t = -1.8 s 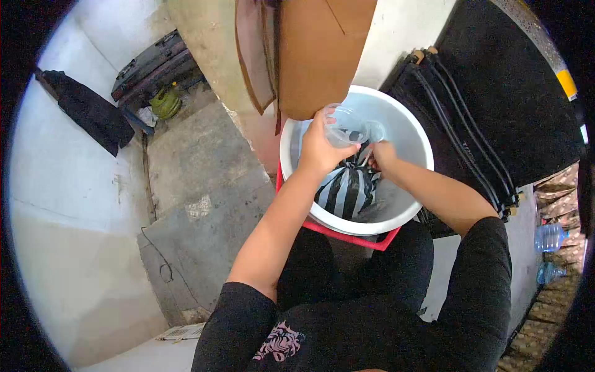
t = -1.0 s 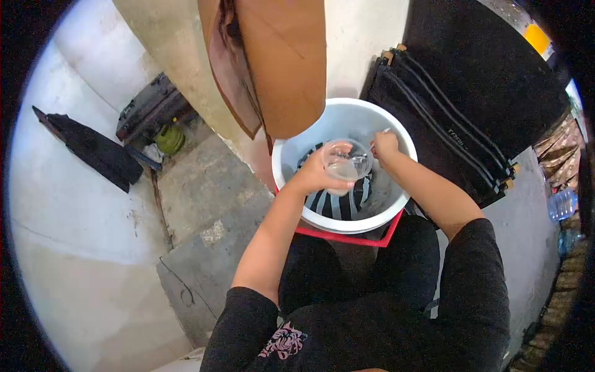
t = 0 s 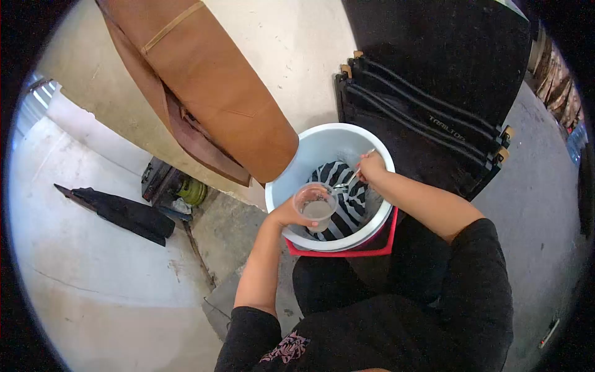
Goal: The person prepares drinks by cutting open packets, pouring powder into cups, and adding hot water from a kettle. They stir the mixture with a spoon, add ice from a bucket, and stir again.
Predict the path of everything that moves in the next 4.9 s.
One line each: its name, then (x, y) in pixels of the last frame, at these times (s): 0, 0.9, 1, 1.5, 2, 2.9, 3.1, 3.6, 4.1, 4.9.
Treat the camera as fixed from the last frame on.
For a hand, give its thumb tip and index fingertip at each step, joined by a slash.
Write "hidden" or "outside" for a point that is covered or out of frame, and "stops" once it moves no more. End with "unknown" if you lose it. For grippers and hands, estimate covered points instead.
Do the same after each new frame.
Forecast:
clear plastic cup: (315, 205) (310, 198) (313, 200) (322, 199) (313, 196) (284, 191) (286, 191) (277, 194) stops
metal spoon: (354, 176) (353, 168) (353, 169) (329, 179) (343, 165) (345, 164) (332, 162) (318, 153) (307, 177) (329, 189)
left hand: (317, 227)/(325, 190) (322, 214)/(305, 189) (322, 214)/(305, 191) (332, 215)/(313, 192) (324, 210)/(301, 187) (302, 194)/(272, 184) (303, 195)/(273, 184) (297, 195)/(265, 185) (297, 195)/(267, 180) unknown
right hand: (361, 157)/(360, 159) (365, 147)/(362, 148) (366, 146)/(362, 148) (340, 163)/(338, 166) (349, 142)/(346, 144) (359, 146)/(352, 149) (350, 145)/(344, 145) (330, 131)/(328, 135) (309, 175)/(305, 176) (327, 181)/(326, 190)

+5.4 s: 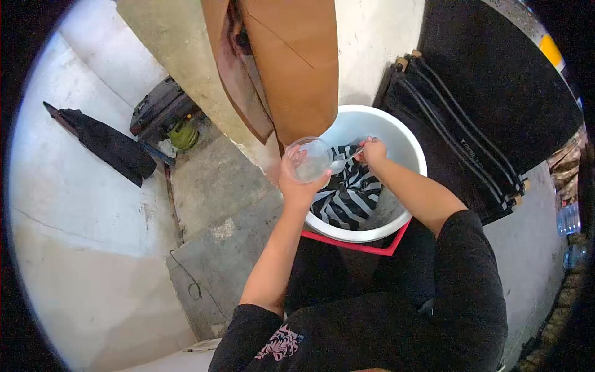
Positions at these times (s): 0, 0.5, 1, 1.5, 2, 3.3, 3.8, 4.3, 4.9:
metal spoon: (351, 157) (367, 113) (352, 128) (342, 168) (346, 162) hidden hidden hidden hidden
right hand: (366, 137)/(360, 144) (389, 82)/(381, 93) (359, 111)/(353, 110) (345, 161)/(342, 166) (353, 146)/(348, 155) unknown

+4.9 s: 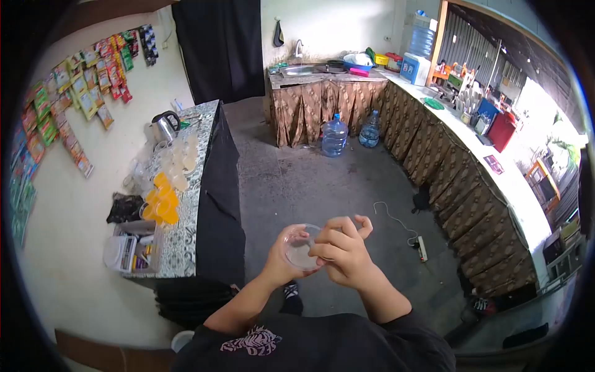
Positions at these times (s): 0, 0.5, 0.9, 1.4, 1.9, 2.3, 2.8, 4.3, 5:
clear plastic cup: (302, 248) (263, 159) (253, 124) (228, 104) (193, 110) (186, 108) (184, 104) (187, 114) (182, 124)
metal spoon: (307, 243) (275, 148) (264, 115) (241, 97) (202, 97) (197, 102) (192, 92) hidden hidden
left hand: (319, 269)/(304, 227) (277, 176)/(271, 148) (262, 133)/(249, 116) (237, 106)/(220, 102) (201, 108)/(186, 110) (192, 108)/(179, 107) (187, 103)/(177, 106) (194, 114)/(180, 119) (187, 126)/(179, 126)
right hand: (320, 255)/(314, 253) (268, 147)/(262, 141) (271, 128)/(270, 125) (253, 101)/(249, 97) (214, 96)/(210, 95) (206, 100)/(204, 99) (192, 90)/(190, 91) (193, 110)/(178, 112) (186, 123)/(175, 121)

